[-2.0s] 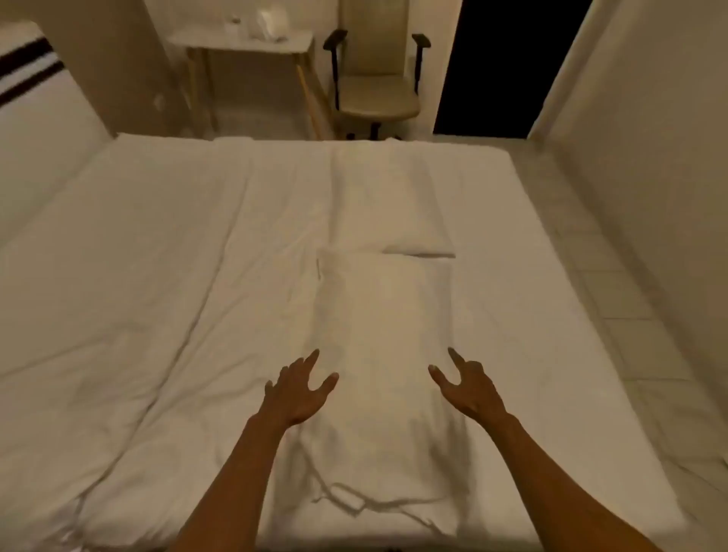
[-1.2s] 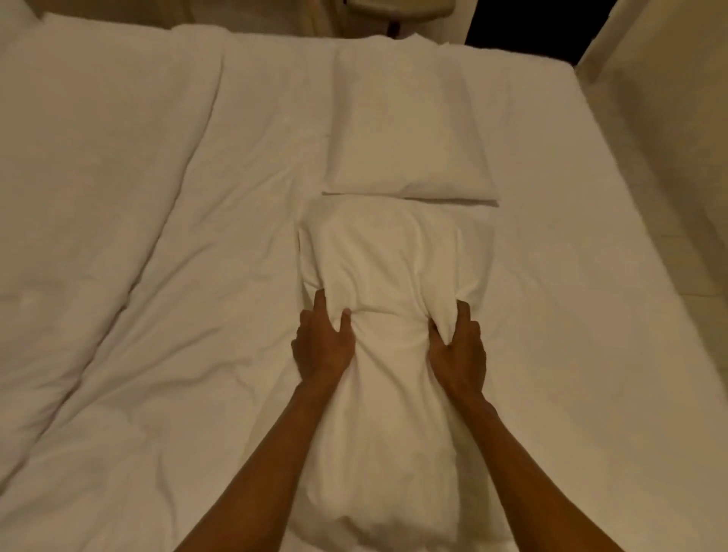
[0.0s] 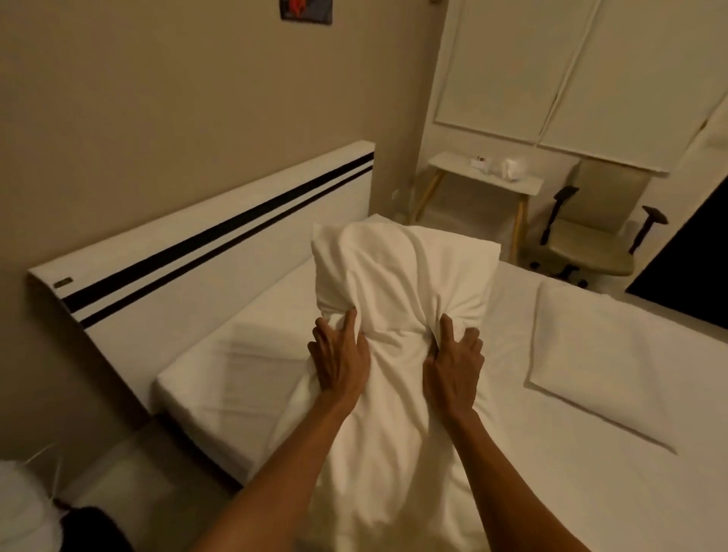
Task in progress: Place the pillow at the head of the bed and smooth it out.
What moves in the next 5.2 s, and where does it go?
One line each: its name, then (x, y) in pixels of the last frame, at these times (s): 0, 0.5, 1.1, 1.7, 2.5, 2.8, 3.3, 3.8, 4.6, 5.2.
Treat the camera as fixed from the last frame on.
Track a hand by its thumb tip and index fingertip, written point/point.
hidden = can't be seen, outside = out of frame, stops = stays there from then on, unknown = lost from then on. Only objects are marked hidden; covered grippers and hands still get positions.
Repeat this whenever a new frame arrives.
white pillow: (396, 376) (307, 335) (292, 317) (291, 325) (301, 318) stops
left hand: (360, 338)/(350, 317) (273, 288)/(272, 270) (268, 266)/(269, 253) (274, 286)/(272, 276) (301, 271)/(307, 263) (293, 272)/(298, 263) (289, 265)/(291, 257) (274, 285)/(279, 276) (235, 319)/(237, 307) (212, 347)/(214, 332)
right hand: (443, 349)/(445, 320) (333, 302)/(342, 285) (305, 277)/(311, 267) (300, 299)/(317, 296) (308, 274)/(319, 267) (319, 279)/(332, 274) (322, 275)/(334, 271) (300, 294)/(315, 288) (270, 342)/(299, 340) (277, 378)/(279, 379)

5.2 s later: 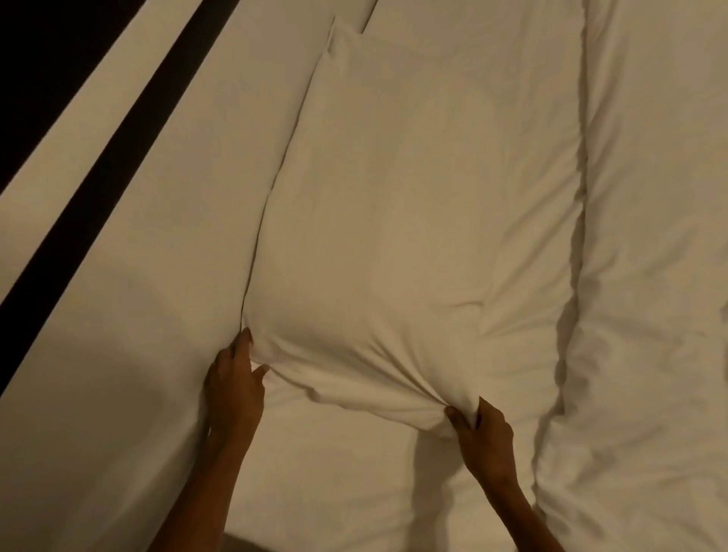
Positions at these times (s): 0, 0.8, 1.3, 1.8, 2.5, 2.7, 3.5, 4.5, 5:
left hand: (267, 380)/(249, 343) (305, 378)/(267, 367) (294, 360)/(283, 398) (256, 358)/(253, 384) (270, 342)/(239, 319) (284, 377)/(258, 336) (326, 233)/(309, 207) (347, 191)/(339, 160) (322, 247)/(286, 219)
right hand: (451, 410)/(457, 412) (457, 448)/(465, 464) (382, 340)/(406, 295) (358, 307)/(368, 257) (348, 313)/(348, 264) (349, 353)/(339, 305) (410, 210)/(423, 177) (454, 200)/(482, 180) (420, 283)/(473, 262)

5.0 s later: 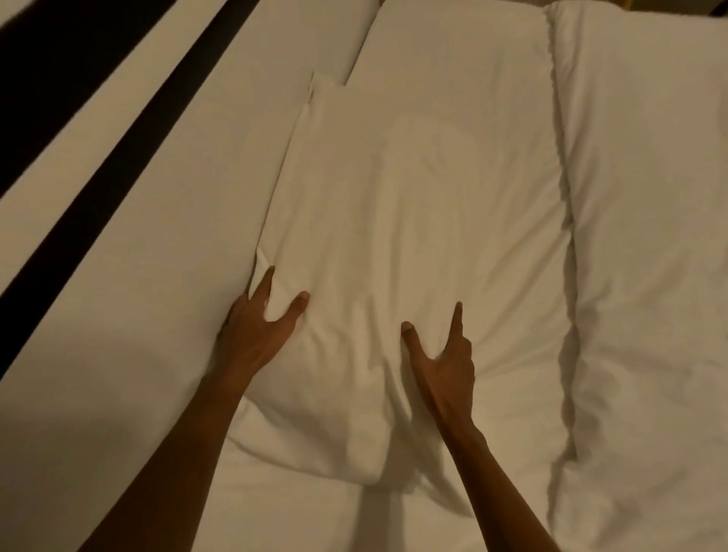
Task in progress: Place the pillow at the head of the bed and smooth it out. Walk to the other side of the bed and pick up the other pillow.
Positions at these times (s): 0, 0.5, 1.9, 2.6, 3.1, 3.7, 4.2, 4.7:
white pillow: (364, 285) outside stops
left hand: (305, 292)/(270, 264) (316, 300)/(294, 254) unknown
right hand: (408, 324)/(463, 300) (375, 320)/(423, 279) unknown

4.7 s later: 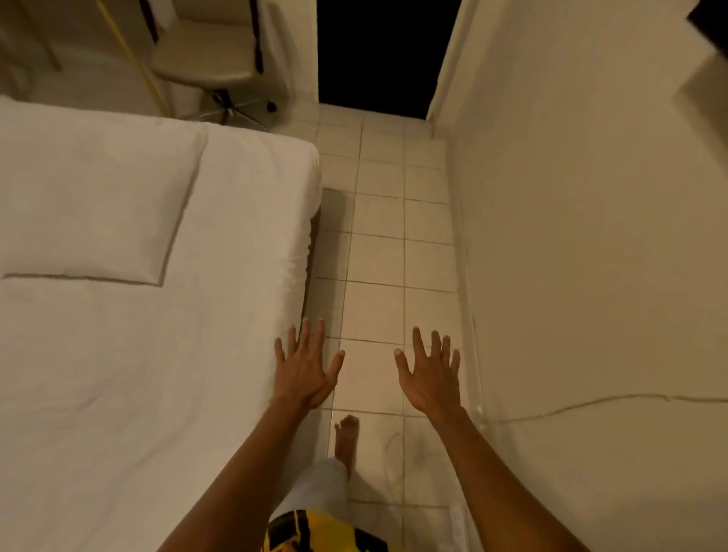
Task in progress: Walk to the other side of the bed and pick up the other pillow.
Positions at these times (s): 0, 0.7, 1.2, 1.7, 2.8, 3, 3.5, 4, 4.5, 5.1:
left hand: (342, 348)/(319, 316) (333, 139)/(310, 129) (331, 58)/(309, 55) (296, 13)/(274, 13) (144, 35)/(136, 56) (138, 57)/(137, 79) (107, 127)/(119, 150) (127, 187)/(144, 205) (127, 176)/(146, 193) (143, 194)/(154, 209)
right hand: (400, 350)/(419, 327) (384, 139)/(392, 130) (365, 56)/(370, 48) (320, 7)/(318, 5) outside/(95, 16) (88, 27)/(64, 37) (55, 129)/(52, 156) (96, 185)/(83, 205) (89, 179)/(53, 194) (79, 188)/(53, 203)

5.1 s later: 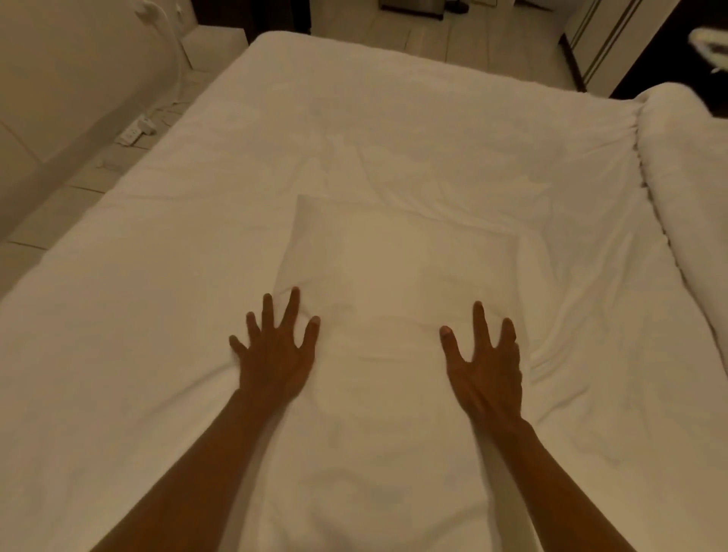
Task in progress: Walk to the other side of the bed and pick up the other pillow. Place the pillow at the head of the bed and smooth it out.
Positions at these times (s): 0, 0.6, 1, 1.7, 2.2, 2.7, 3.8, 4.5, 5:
white pillow: (392, 353) (392, 353) (392, 353) (389, 361) (397, 365) (447, 373) hidden hidden hidden
left hand: (316, 321)/(295, 289) (382, 346)/(333, 286) (381, 367)/(347, 302) (376, 357)/(351, 316) (369, 352)/(359, 329) (404, 371)/(399, 315) unknown
right hand: (444, 330)/(480, 303) (413, 350)/(471, 304) (404, 374)/(458, 314) (391, 358)/(430, 329) (419, 365)/(429, 341) (535, 415)/(533, 329) unknown

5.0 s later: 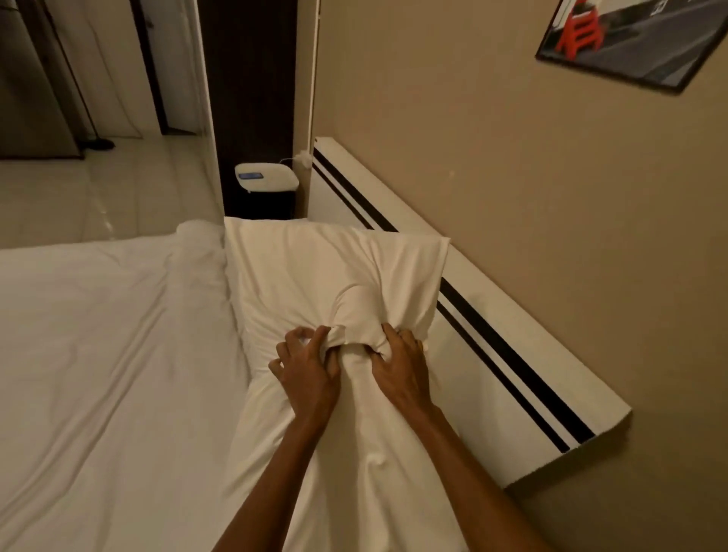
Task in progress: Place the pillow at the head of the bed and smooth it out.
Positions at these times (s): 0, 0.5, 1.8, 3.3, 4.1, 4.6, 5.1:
white pillow: (353, 364) (381, 367) (377, 386) (369, 400) (369, 400) (369, 400) (360, 416)
left hand: (330, 352)/(326, 331) (368, 350)/(363, 345) (343, 389)/(328, 385) (344, 334)/(339, 322) (340, 396)/(324, 387) (367, 437)/(329, 438) (361, 444)/(325, 435)
right hand: (367, 349)/(379, 328) (391, 347)/(389, 332) (387, 362)/(386, 349) (349, 334)/(344, 321) (381, 363)/(383, 348) (411, 410)/(417, 383) (419, 421)/(427, 396)

